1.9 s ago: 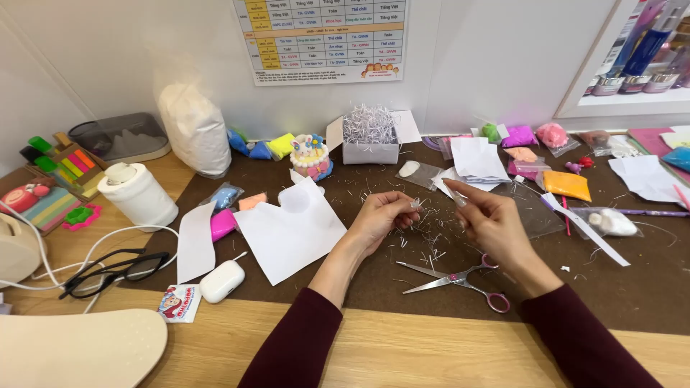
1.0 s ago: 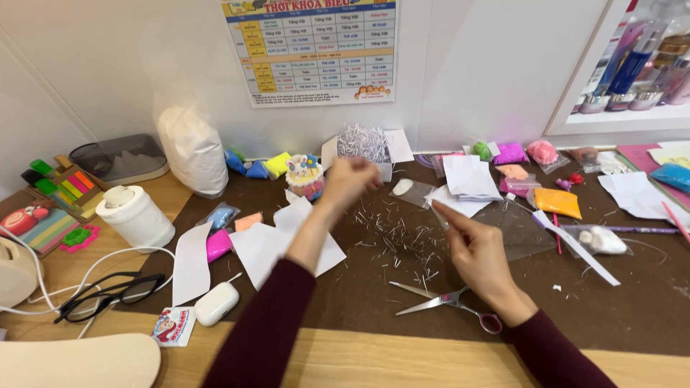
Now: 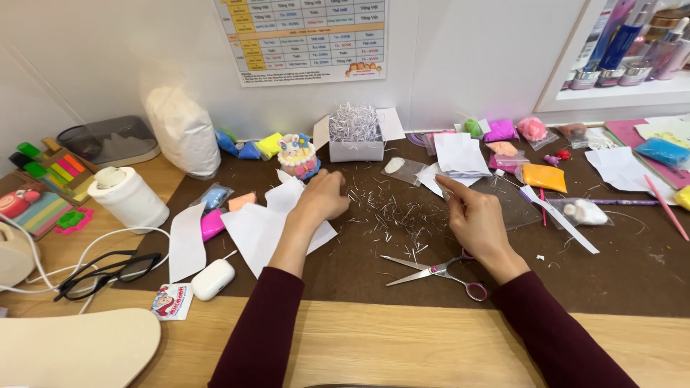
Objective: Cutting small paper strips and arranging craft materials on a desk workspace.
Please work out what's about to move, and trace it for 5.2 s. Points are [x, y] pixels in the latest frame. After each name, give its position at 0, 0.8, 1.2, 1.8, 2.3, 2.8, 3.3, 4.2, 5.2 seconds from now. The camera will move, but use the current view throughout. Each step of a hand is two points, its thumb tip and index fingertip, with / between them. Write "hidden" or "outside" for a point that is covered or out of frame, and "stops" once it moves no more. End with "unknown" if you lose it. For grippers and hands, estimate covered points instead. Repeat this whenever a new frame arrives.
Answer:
left hand: [344, 203]/[341, 186] [412, 246]/[413, 243] [431, 236]/[431, 210] [399, 258]/[406, 249] [359, 193]/[360, 184] [364, 220]/[364, 200] [392, 233]/[381, 217] [386, 218]/[386, 218] [386, 211]/[382, 215]
right hand: [454, 199]/[438, 180] [446, 201]/[430, 186] [455, 195]/[441, 177] [457, 195]/[442, 176] [454, 197]/[439, 180] [451, 200]/[435, 183] [445, 201]/[429, 187] [446, 204]/[433, 190] [444, 207]/[429, 193]

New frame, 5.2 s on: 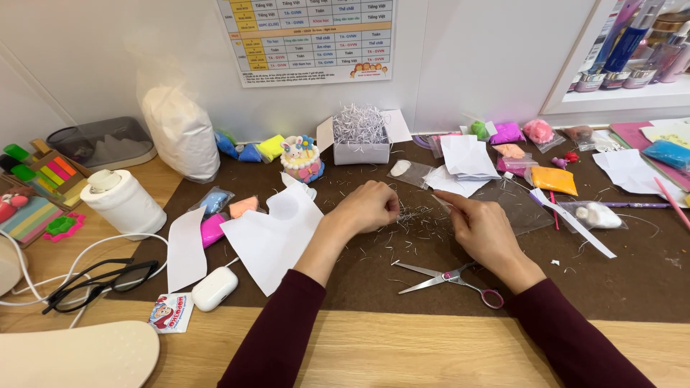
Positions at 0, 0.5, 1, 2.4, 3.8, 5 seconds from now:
yellow sculpting tool with white tips: [448, 209] [449, 209] [448, 209] [453, 245] [434, 225] [449, 211]
left hand: [395, 215]/[391, 220] [409, 220]/[406, 220] [392, 217]/[390, 211] [414, 211]/[406, 197] [411, 211]/[414, 215] [409, 206]/[413, 208]
right hand: [455, 212]/[439, 197] [454, 213]/[439, 196] [456, 213]/[438, 195] [429, 216]/[415, 202] [430, 220]/[415, 206] [445, 204]/[436, 182]

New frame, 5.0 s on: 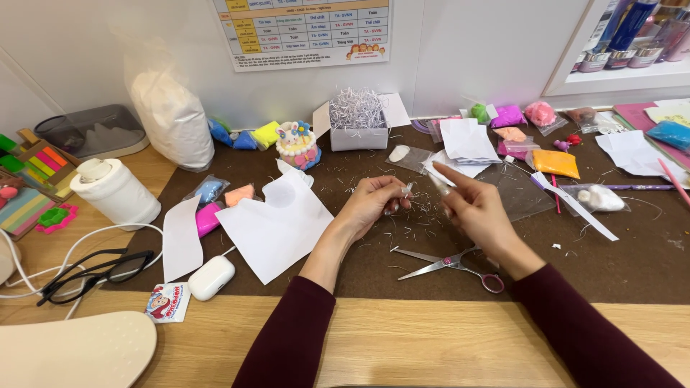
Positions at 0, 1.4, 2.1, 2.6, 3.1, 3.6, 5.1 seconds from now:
yellow sculpting tool with white tips: [448, 196] [431, 221] [451, 221] [443, 216] [441, 213] [439, 216] [456, 228]
bunch of thin white paper strips: [406, 193] [413, 206] [418, 184] [413, 187] [413, 191] [410, 194] [414, 196]
left hand: [407, 192]/[411, 193] [410, 211]/[407, 217] [415, 187]/[423, 193] [414, 190]/[419, 195] [413, 195]/[416, 197] stops
right hand: [444, 189]/[435, 167] [437, 217]/[416, 206] [437, 195]/[421, 183] [434, 198]/[418, 186] [433, 200]/[417, 190] [431, 204]/[414, 195] [433, 200]/[417, 189]

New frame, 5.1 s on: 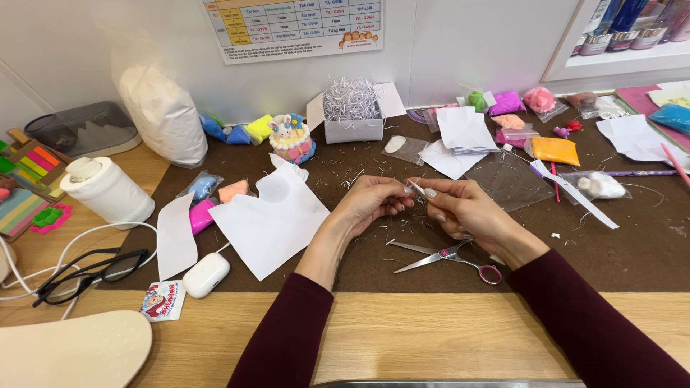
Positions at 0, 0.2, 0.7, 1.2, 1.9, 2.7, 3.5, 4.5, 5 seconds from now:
yellow sculpting tool with white tips: [453, 220] [455, 220] [430, 205] [444, 213] [442, 187] [446, 219] [432, 198] [428, 202] [439, 190]
bunch of thin white paper strips: [410, 189] [411, 187] [412, 194] [407, 187] [407, 191] [410, 189] [409, 188] [410, 190] [393, 165]
left hand: [410, 192]/[412, 193] [413, 191]/[416, 194] [409, 194]/[410, 196] [404, 190]/[409, 189] [404, 190]/[408, 191] [408, 191]/[411, 191] [405, 191]/[410, 194] [411, 190]/[414, 192] [395, 163]/[398, 168]
right hand: [429, 193]/[412, 181] [430, 192]/[413, 181] [426, 200]/[410, 189] [431, 197]/[415, 179] [443, 186]/[426, 163] [427, 195]/[410, 182] [430, 199]/[406, 176] [428, 201]/[410, 184] [437, 193]/[427, 170]

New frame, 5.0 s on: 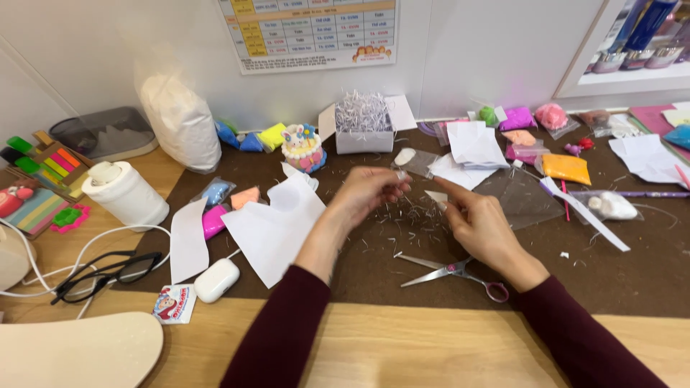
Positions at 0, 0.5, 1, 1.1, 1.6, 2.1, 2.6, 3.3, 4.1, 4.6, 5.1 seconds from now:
yellow sculpting tool with white tips: [447, 204] [440, 205] [456, 192] [487, 177] [533, 195] [530, 198] [510, 208] [506, 210] [503, 211] [498, 214] [492, 219]
bunch of thin white paper strips: [402, 177] [369, 78] hidden hidden hidden hidden hidden hidden hidden hidden hidden
bunch of thin white paper strips: hidden hidden hidden hidden hidden [414, 221] [414, 221] [414, 221] [414, 221] [428, 245] [415, 231]
left hand: [405, 175]/[408, 180] [364, 78]/[371, 78] [358, 84]/[372, 79] [380, 78]/[371, 84] [476, 239]/[468, 236] [378, 191]/[377, 186] [436, 217]/[432, 207] [375, 190]/[378, 188] [421, 204]/[432, 201] [432, 229]/[426, 214] [386, 210]/[395, 199]
right hand: [445, 207]/[436, 182] [442, 210]/[431, 187] [451, 195]/[448, 169] [476, 177]/[474, 151] [533, 155]/[531, 142] [532, 158]/[527, 147] [501, 169]/[496, 160] [492, 176]/[485, 168] [489, 178]/[481, 171] [481, 184]/[475, 176] [472, 188]/[467, 179]

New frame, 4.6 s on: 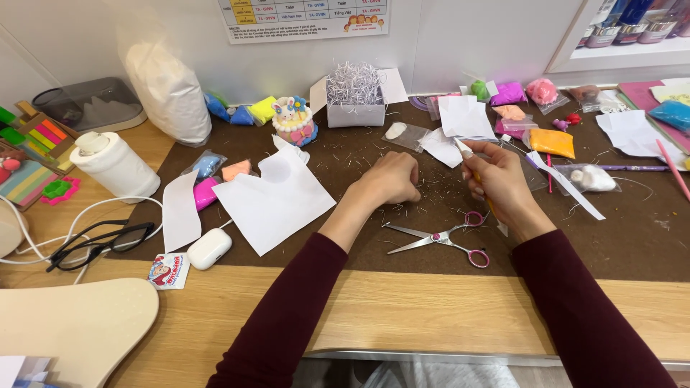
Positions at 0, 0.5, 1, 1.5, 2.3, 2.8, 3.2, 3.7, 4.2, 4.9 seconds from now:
yellow sculpting tool with white tips: [481, 184] [475, 189] [476, 189] [474, 189] [471, 190] [443, 205] [446, 202] [451, 198] stops
bunch of thin white paper strips: [403, 203] [390, 187] [390, 189] [387, 184] [390, 185] [401, 167] [407, 168] [403, 169] [395, 169] [409, 162]
left hand: [417, 199]/[413, 186] [374, 181]/[382, 171] [393, 179]/[401, 179] [392, 193]/[387, 174] [386, 186]/[387, 185] [404, 170]/[407, 170] [414, 170]/[411, 159] [414, 165]/[415, 164] [402, 165]/[404, 169] [423, 163]/[425, 166]
right hand: [466, 155]/[461, 148] [457, 159]/[453, 150] [456, 159]/[453, 151] [454, 160]/[452, 152] [452, 162]/[449, 152] [422, 180]/[415, 165] [426, 174]/[412, 161] [431, 171]/[417, 158] [433, 168]/[420, 155] [430, 166]/[420, 153]

